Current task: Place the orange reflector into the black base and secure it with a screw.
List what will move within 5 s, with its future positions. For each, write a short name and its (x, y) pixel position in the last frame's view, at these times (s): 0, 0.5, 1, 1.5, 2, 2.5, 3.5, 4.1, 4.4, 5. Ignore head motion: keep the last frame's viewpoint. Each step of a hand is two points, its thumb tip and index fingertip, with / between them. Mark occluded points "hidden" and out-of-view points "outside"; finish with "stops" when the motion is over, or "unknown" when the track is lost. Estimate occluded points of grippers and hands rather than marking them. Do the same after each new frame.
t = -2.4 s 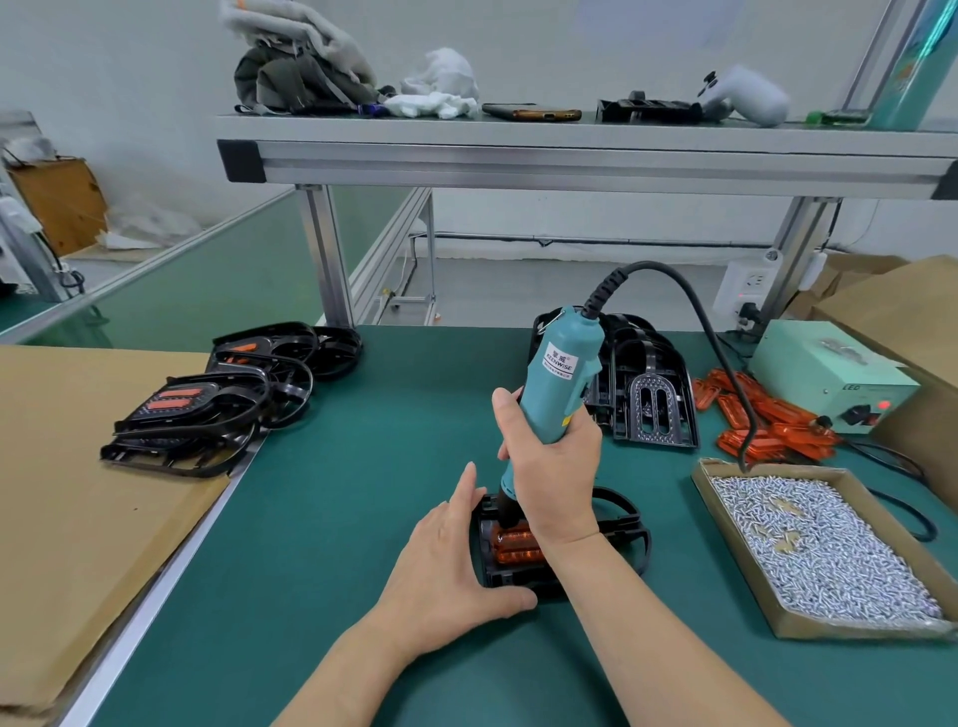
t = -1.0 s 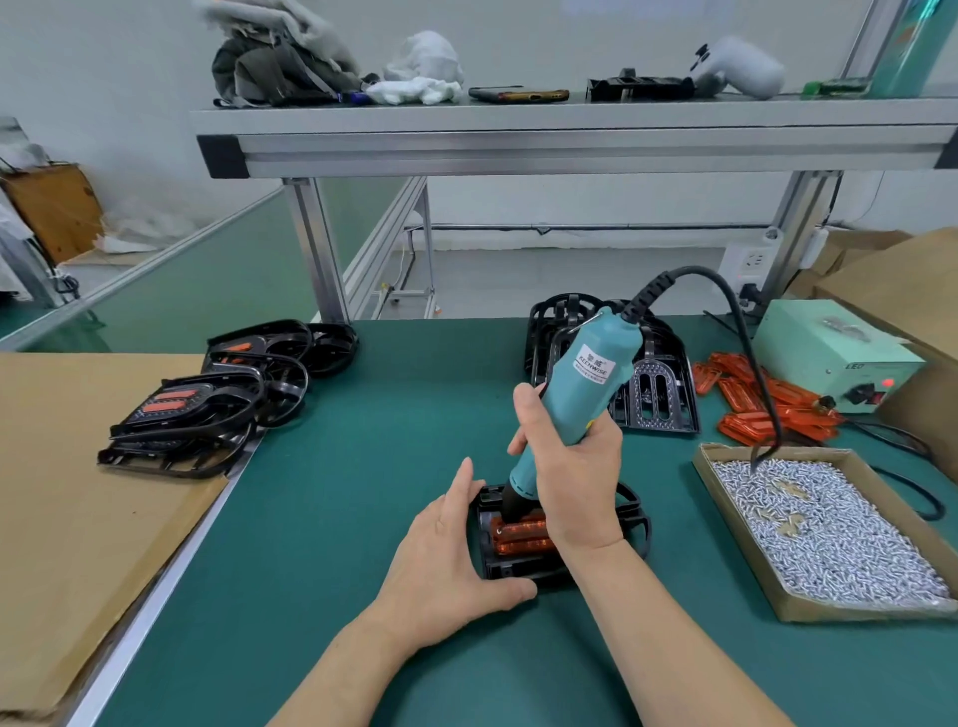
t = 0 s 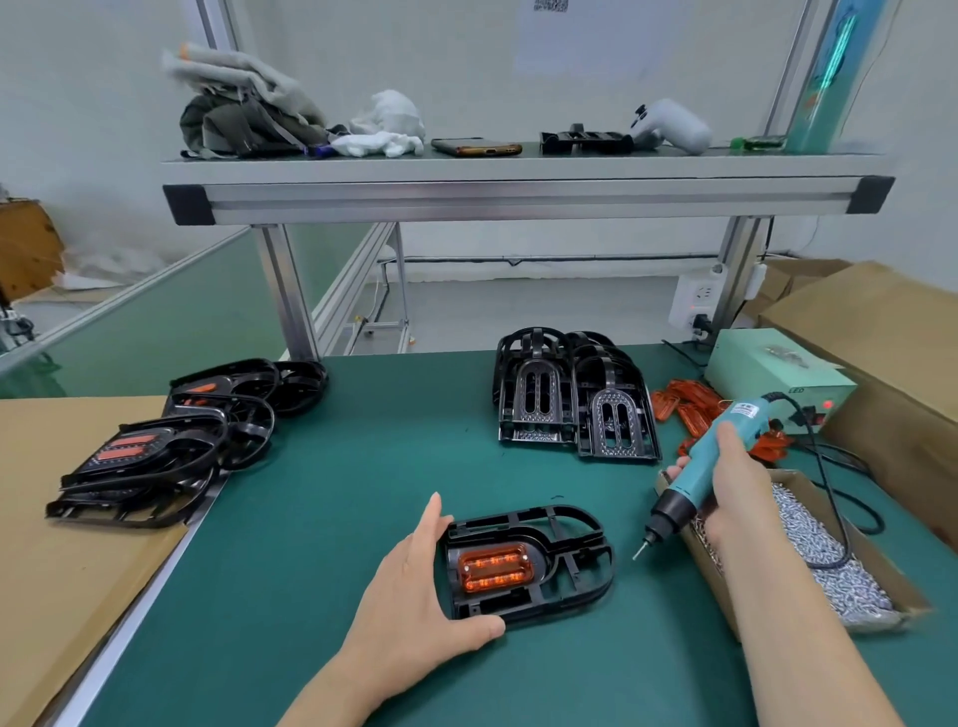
black pedal base with orange reflector: (524, 565) (519, 559) (486, 523) (467, 504) (419, 485) (411, 486) (384, 480) (261, 461) (174, 461) (109, 492)
left hand: (503, 623)/(430, 485) (499, 616)/(426, 482) (468, 581)/(395, 480) (451, 569)/(384, 481) (415, 525)/(343, 483) (398, 517)/(372, 493) (371, 519)/(381, 548) (255, 506)/(265, 519) (172, 506)/(176, 513) (124, 525)/(130, 532)
right hand: (715, 424)/(697, 449) (699, 438)/(737, 480) (716, 452)/(751, 458) (516, 459)/(514, 478) (459, 475)/(461, 476) (485, 510)/(479, 457) (467, 478)/(457, 514) (473, 487)/(452, 514) stops

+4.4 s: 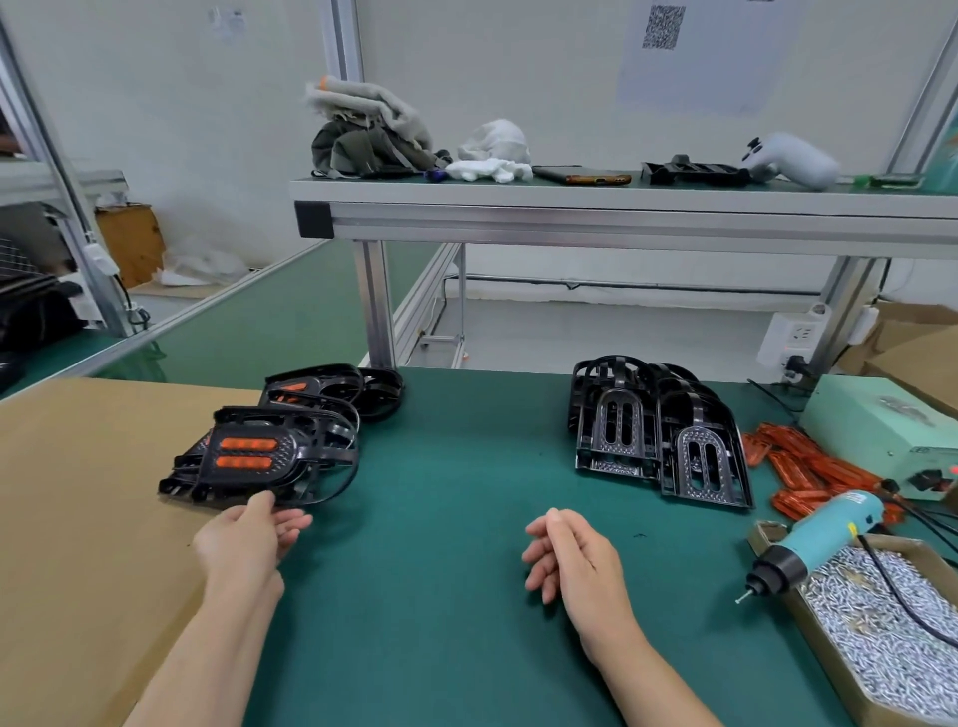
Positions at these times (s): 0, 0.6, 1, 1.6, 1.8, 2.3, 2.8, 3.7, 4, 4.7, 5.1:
black pedal base with orange reflector: (278, 456) (216, 477) stops
black pedal base: (617, 426) (617, 426) (617, 426) (617, 426) (617, 426) (617, 426) (617, 426) (618, 430) (628, 430) (606, 409) (571, 475)
left hand: (267, 497)/(270, 505) (223, 510)/(224, 516) (234, 517)/(237, 530) (491, 533)/(486, 535) (523, 539)/(523, 550) (523, 539)/(522, 557) (520, 540)/(522, 556) (519, 539)/(523, 551) (518, 540)/(522, 551) (517, 538)/(523, 554) (485, 504)/(500, 519)
right hand: (550, 516)/(529, 540) (549, 516)/(529, 540) (547, 520)/(530, 542) (550, 520)/(535, 539) (558, 519)/(546, 532) (540, 498)/(545, 483) (603, 452)/(616, 408) (620, 464)/(611, 439) (621, 442)/(626, 410) (642, 444)/(631, 419) (602, 508)/(604, 482)

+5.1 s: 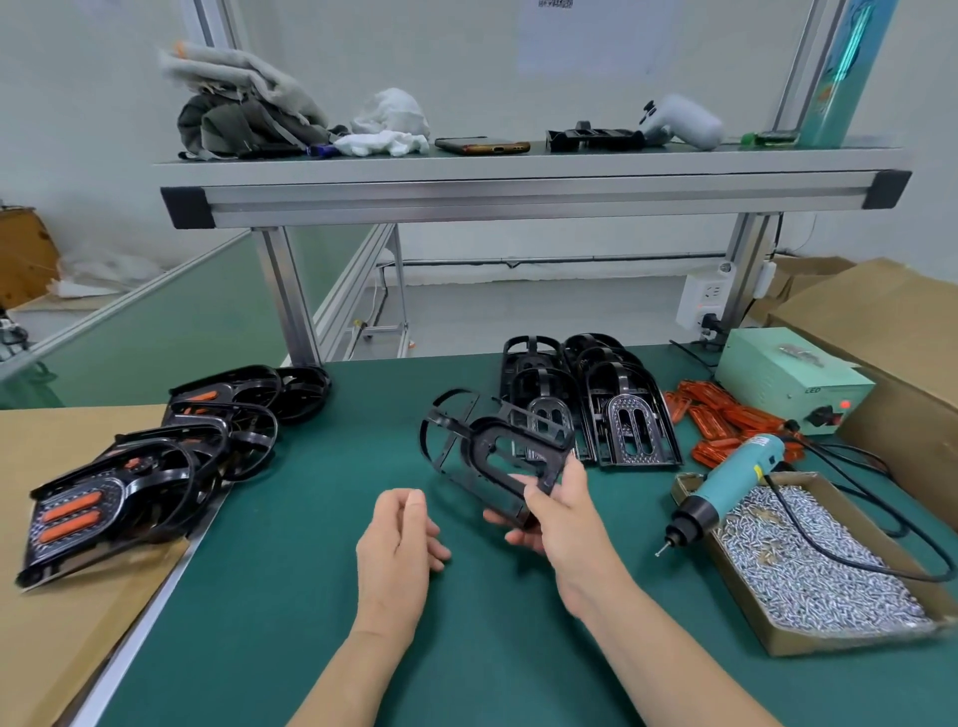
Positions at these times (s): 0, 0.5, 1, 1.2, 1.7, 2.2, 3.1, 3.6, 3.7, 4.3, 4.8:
black pedal base: (495, 454) (483, 470) (482, 488) (479, 500) (484, 557) (486, 577) (500, 587) stops
left hand: (413, 495)/(429, 508) (478, 514)/(454, 527) (451, 524)/(451, 499) (436, 517)/(445, 493) (433, 535)/(441, 515) (437, 542)/(462, 516) (444, 537)/(468, 519) stops
right hand: (530, 483)/(530, 457) (490, 521)/(492, 498) (491, 553)/(462, 513) (522, 528)/(493, 496) (556, 508)/(540, 482) (528, 530)/(523, 512) (681, 405)/(681, 373) (657, 386)/(661, 380) (661, 391)/(659, 379) (688, 417)/(690, 410) (705, 381)/(714, 386)

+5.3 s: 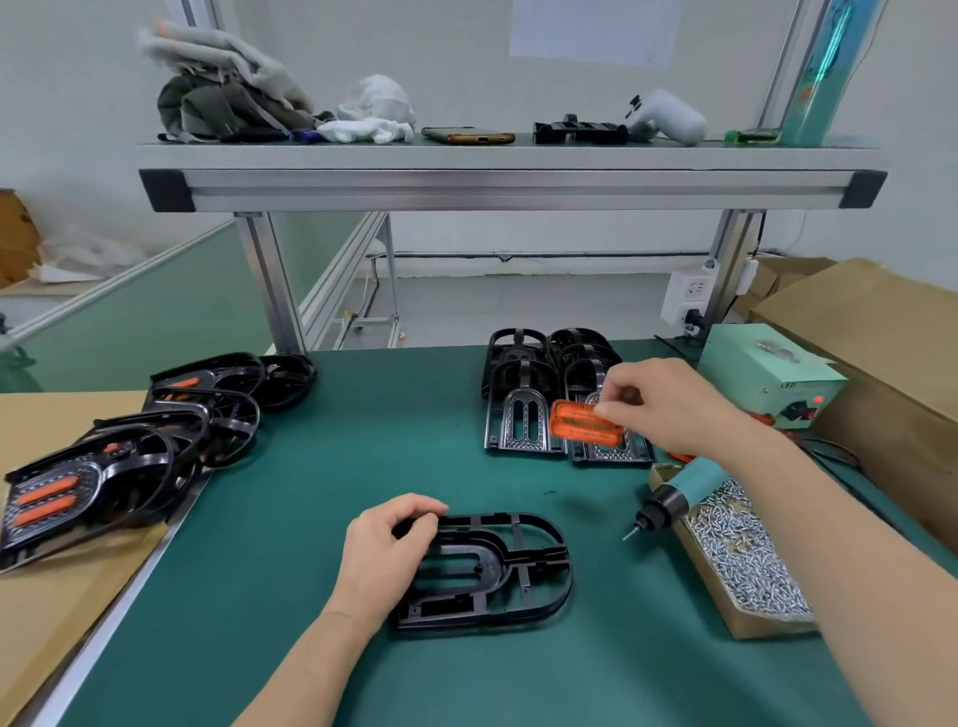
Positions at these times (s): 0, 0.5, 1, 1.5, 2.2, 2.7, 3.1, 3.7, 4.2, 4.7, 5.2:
black pedal base: (479, 571) (463, 579) (497, 598) stops
orange reflector: (585, 424) (508, 495) (474, 493) (454, 512) (449, 569) (453, 569) (452, 573) (459, 573) hidden hidden hidden
left hand: (428, 518)/(449, 514) (444, 516)/(453, 490) (439, 511)/(443, 523) (433, 507)/(451, 509) (427, 538)/(436, 536) (444, 559)/(448, 560) (436, 568)/(444, 567) (478, 521)/(488, 524) (505, 576)/(551, 525) (496, 562)/(511, 533) (492, 529)/(504, 528)
right hand: (594, 410)/(607, 418) (521, 475)/(533, 486) (496, 480)/(503, 491) (487, 510)/(493, 529) (719, 534)/(709, 532) (718, 560)/(715, 559) (726, 541)/(719, 535) (710, 505)/(715, 501) (503, 520)/(500, 521) (663, 459)/(668, 449) (687, 441)/(696, 465)

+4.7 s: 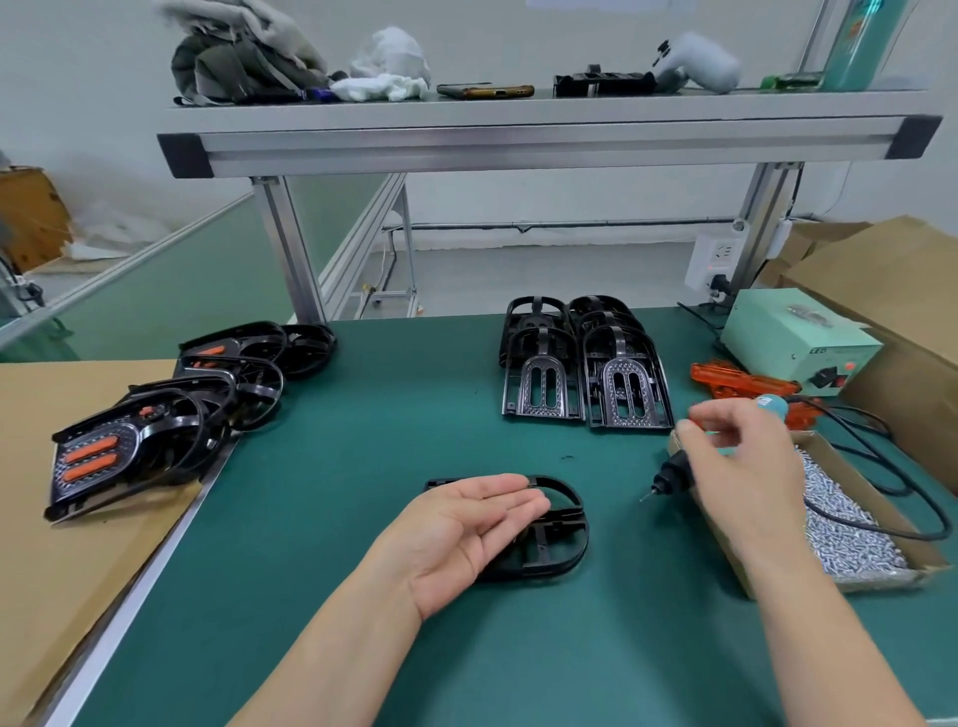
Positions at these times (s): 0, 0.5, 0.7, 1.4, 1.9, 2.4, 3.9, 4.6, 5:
teal electric screwdriver: (723, 441) (718, 441) (718, 438) (695, 392) (666, 387) (666, 391) (594, 381) (569, 381) (559, 373)
black pedal base: (521, 537) (521, 537) (521, 537) (521, 537) (521, 537) (521, 537) (493, 530) stops
left hand: (513, 519)/(528, 492) (510, 487)/(522, 486) (504, 493)/(517, 484) (515, 511)/(520, 507) (515, 516)/(522, 512) (514, 520)/(524, 515) (469, 518)/(419, 491) stops
right hand: (683, 423)/(689, 413) (709, 406)/(717, 431) (704, 408)/(717, 423) (663, 341)/(659, 350) (619, 345)/(642, 360) (618, 351)/(642, 366) (538, 358)/(551, 373) (511, 374)/(526, 388) (501, 376)/(519, 391)

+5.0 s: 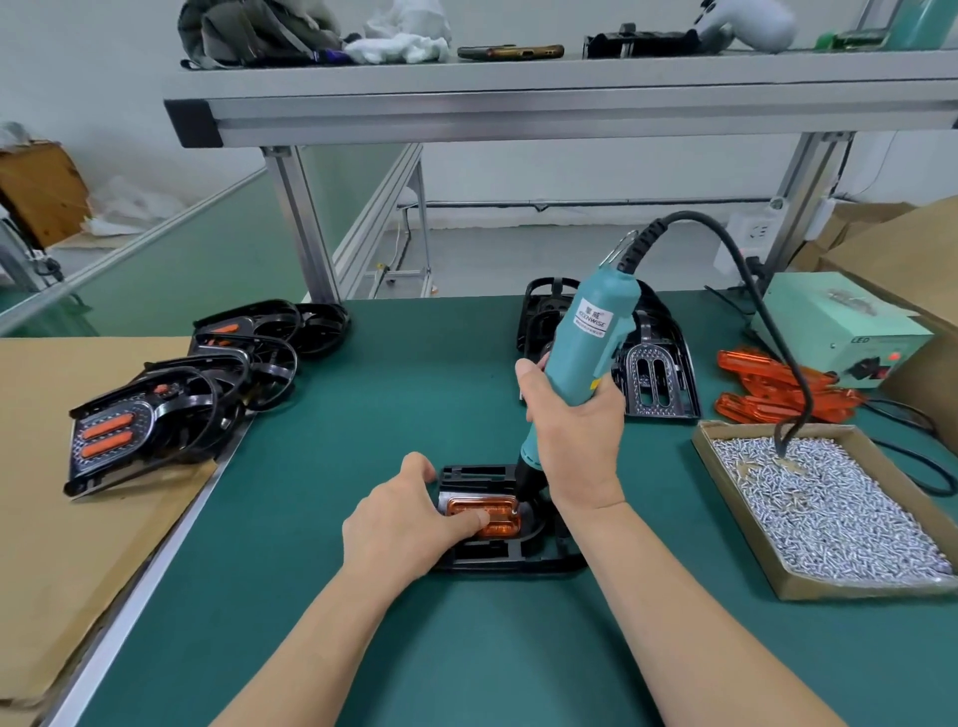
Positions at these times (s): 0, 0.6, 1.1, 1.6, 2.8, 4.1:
teal electric screwdriver: (584, 360) (633, 372) (652, 401) (661, 407) (670, 404) (533, 362)
small silver screw: hidden hidden (408, 514) (426, 502) (491, 521) hidden
left hand: (484, 506)/(431, 474) (467, 485)/(430, 482) (404, 527)/(419, 498) (427, 512)/(433, 498) (488, 529)/(490, 526) (439, 505)/(410, 515)
right hand: (522, 362)/(540, 379) (572, 346)/(587, 361) (597, 371)/(613, 387) (603, 369)/(622, 397) (621, 358)/(634, 385) (481, 343)/(494, 364)

